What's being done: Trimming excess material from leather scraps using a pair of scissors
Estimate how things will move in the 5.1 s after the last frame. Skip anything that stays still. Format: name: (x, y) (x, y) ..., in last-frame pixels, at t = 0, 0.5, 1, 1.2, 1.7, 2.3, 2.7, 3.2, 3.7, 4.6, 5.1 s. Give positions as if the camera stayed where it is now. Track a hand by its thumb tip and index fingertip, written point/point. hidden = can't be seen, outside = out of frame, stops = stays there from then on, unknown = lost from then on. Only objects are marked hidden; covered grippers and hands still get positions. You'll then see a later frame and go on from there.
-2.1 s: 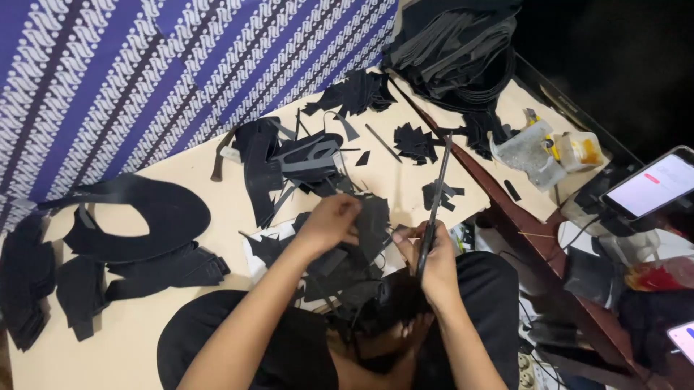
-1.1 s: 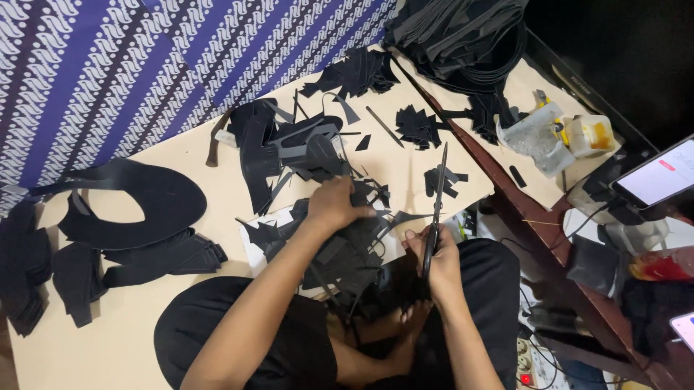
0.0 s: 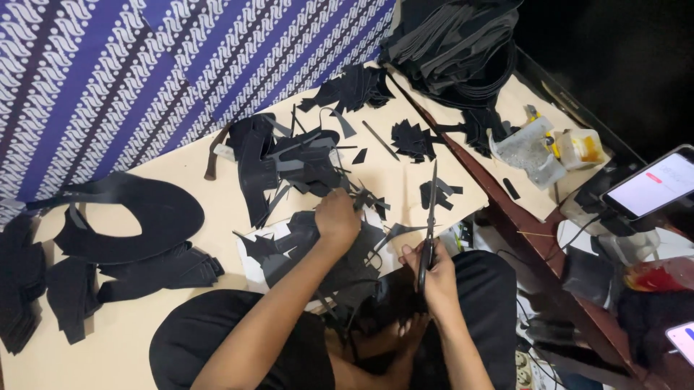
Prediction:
large black-handled scissors: (428, 238) (384, 265) (385, 263) (385, 262) (386, 261) (387, 262) (385, 264) (417, 234) (433, 212) (377, 259) (377, 259)
angular black leather scrap: (349, 208) (347, 188) (364, 196) (365, 195) (365, 195) (366, 194) (360, 195) (370, 218) (360, 198) (347, 193) (346, 194)
left hand: (362, 212)/(342, 201) (350, 183)/(328, 200) (369, 196)/(351, 218) (368, 196)/(357, 216) (369, 195)/(356, 219) (369, 194)/(359, 217) (368, 195)/(363, 215) (373, 205)/(390, 198) (373, 195)/(368, 196) (353, 192)/(338, 187) (354, 192)/(344, 187)
right hand: (406, 244)/(416, 250) (379, 281)/(368, 274) (383, 278)/(375, 280) (382, 281)/(369, 276) (383, 279)/(378, 286) (380, 275)/(386, 294) (375, 276)/(384, 293) (372, 250)/(386, 254) (410, 218)/(407, 210) (369, 268)/(358, 256) (373, 274)/(359, 272)

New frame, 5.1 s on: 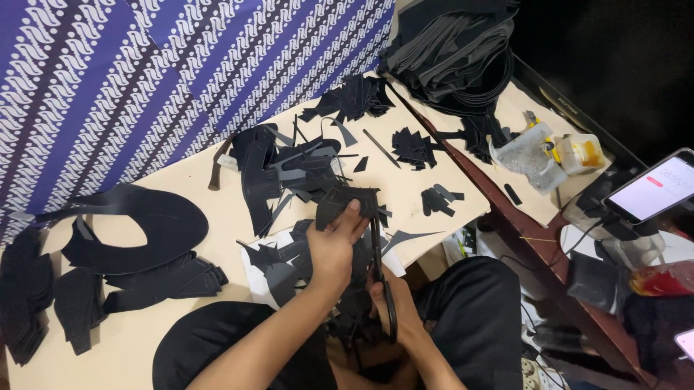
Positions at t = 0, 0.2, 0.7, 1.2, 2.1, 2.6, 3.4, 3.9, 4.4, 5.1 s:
large black-handled scissors: (378, 269) (379, 270) (376, 269) (374, 279) (379, 277) (380, 277) (382, 276) (391, 272) (389, 272) (447, 238)
angular black leather scrap: (347, 205) (347, 204) (344, 202) (321, 174) (352, 199) (355, 200) (360, 205) (374, 212) (375, 213) (383, 224)
left hand: (354, 203)/(345, 197) (355, 204)/(349, 197) (353, 203)/(351, 203) (326, 185)/(302, 152) (358, 216)/(364, 188) (360, 219)/(367, 189) (360, 209)/(364, 179) (378, 223)/(380, 187) (380, 223)/(377, 188) (390, 222)/(391, 230)
right hand: (375, 284)/(361, 282) (372, 284)/(367, 289) (363, 280)/(370, 297) (370, 303)/(368, 304) (381, 297)/(363, 292) (382, 298)/(363, 288) (381, 299)/(373, 303) (394, 291)/(379, 300) (384, 286)/(382, 303) (398, 257)/(418, 244)

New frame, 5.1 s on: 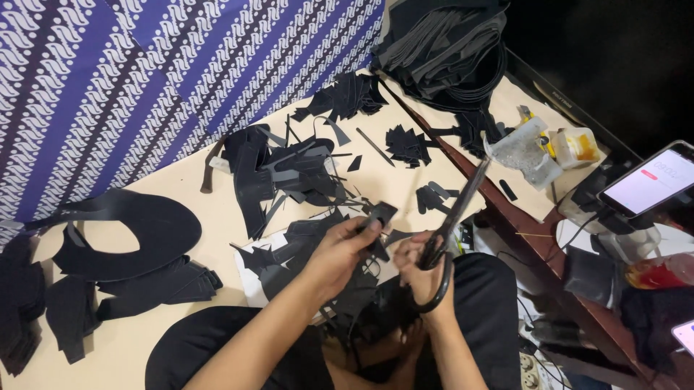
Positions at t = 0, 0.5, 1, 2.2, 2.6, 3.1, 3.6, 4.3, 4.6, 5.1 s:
large black-handled scissors: (442, 235) (432, 231) (366, 274) (372, 267) (371, 268) (380, 265) (385, 264) (418, 252) (414, 254) (438, 248)
angular black leather scrap: (377, 222) (380, 218) (337, 184) (349, 189) (354, 196) (366, 202) (371, 209) (331, 214) (356, 223) (402, 151)
left hand: (384, 220)/(386, 228) (374, 226)/(368, 206) (338, 199)/(337, 174) (351, 207)/(352, 182) (355, 208)/(353, 181) (368, 215)/(364, 188) (376, 223)/(372, 195) (333, 210)/(329, 206) (364, 225)/(360, 223) (404, 155)/(403, 156)
right hand: (393, 255)/(413, 242) (419, 245)/(412, 238) (362, 293)/(351, 287) (365, 289)/(371, 301) (364, 291)/(365, 302) (375, 282)/(374, 297) (380, 279)/(375, 295) (416, 260)/(407, 289) (411, 259)/(403, 286) (433, 252)/(423, 279)

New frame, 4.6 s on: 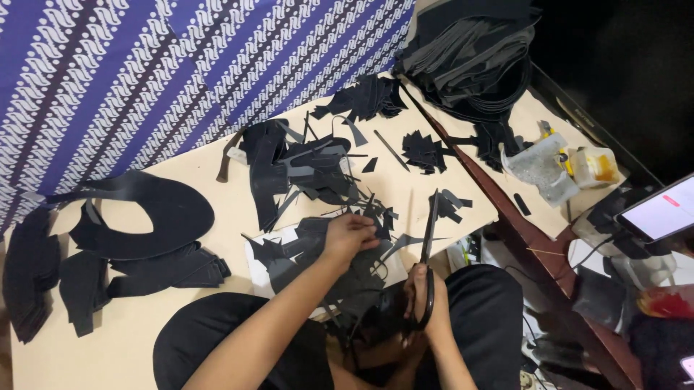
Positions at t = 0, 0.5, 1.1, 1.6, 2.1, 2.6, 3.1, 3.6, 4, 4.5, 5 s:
large black-handled scissors: (424, 261) (448, 257) (448, 254) (421, 265) (410, 272) (363, 278) (370, 275) (374, 273) (374, 273) (376, 273) (369, 275)
angular black leather scrap: (367, 225) (418, 157) (421, 149) hidden hidden hidden hidden hidden hidden hidden hidden
rectangular black leather scrap: hidden hidden hidden (342, 226) (337, 194) (321, 189) (334, 202) (340, 204) (338, 203) (334, 200) (348, 196)
left hand: (375, 228)/(371, 225) (420, 161)/(419, 162) (414, 155)/(408, 157) (351, 240)/(336, 212) (353, 207)/(349, 200) (342, 200)/(324, 178) (347, 206)/(347, 197) (353, 210)/(336, 231) (352, 209)/(323, 236) (343, 202)/(340, 201) (351, 211)/(351, 187)
right hand: (421, 266)/(410, 291) (443, 260)/(430, 287) (446, 256)/(432, 285) (414, 267)/(410, 294) (405, 278)/(400, 298) (357, 296)/(351, 300) (363, 281)/(354, 288) (372, 288)/(357, 286) (368, 287)/(365, 297) (369, 287)/(367, 300) (371, 296)/(353, 294)

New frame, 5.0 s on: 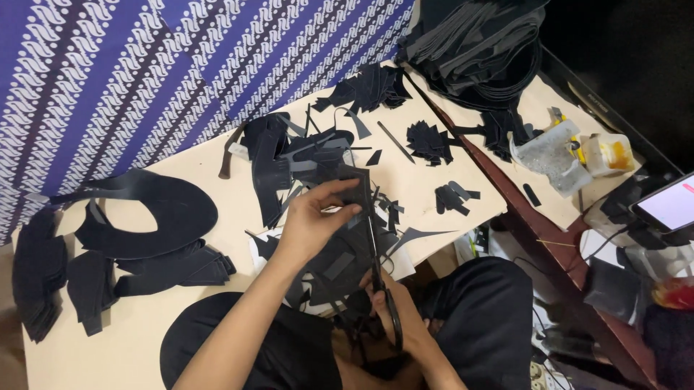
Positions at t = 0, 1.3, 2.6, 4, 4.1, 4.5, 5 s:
large black-handled scissors: (376, 271) (381, 271) (389, 269) (376, 281) (376, 281) (380, 283) (412, 257)
rectangular black leather scrap: (354, 191) (362, 201) (373, 211) (349, 227) (349, 227) (350, 223) (350, 185)
left hand: (357, 207)/(356, 182) (363, 216)/(364, 192) (379, 222)/(377, 190) (356, 230)/(346, 243) (357, 230)/(346, 243) (359, 226)/(349, 242) (359, 211)/(343, 196)
right hand: (379, 293)/(360, 290) (383, 293)/(372, 299) (388, 284)/(378, 300) (373, 297)/(368, 302) (373, 298)/(374, 305) (370, 293)/(387, 309) (407, 271)/(391, 277)

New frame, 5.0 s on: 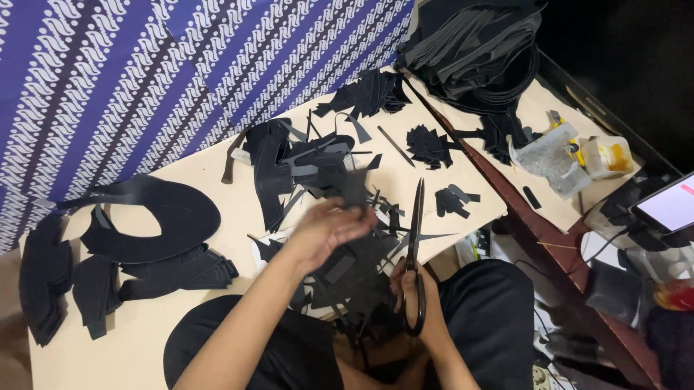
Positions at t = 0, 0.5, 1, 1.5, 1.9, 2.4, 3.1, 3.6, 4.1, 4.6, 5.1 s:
large black-handled scissors: (412, 259) (430, 209) (382, 275) (383, 273) (385, 272) (384, 273) (391, 267) (400, 264) (447, 255) (434, 260) (422, 269)
rectangular black leather scrap: (350, 188) (381, 212) (362, 196) (367, 201) (370, 201) (369, 203) (377, 214) (367, 215) (409, 180) hidden hidden
left hand: (359, 214)/(343, 200) (378, 231)/(373, 213) (362, 214)/(362, 191) (366, 217)/(367, 195) (368, 218)/(367, 195) (367, 216)/(364, 186) (381, 226)/(375, 198) (375, 221)/(361, 196) (414, 180)/(413, 181) (349, 214)/(341, 215) (347, 209)/(329, 195)
right hand: (407, 273)/(391, 279) (393, 229)/(404, 224) (378, 294)/(365, 288) (384, 292)/(370, 291) (380, 291)/(384, 305) (379, 291)/(379, 306) (386, 279)/(387, 302) (395, 267)/(393, 293) (445, 259)/(429, 284) (432, 265)/(421, 294) (416, 272)/(412, 299)

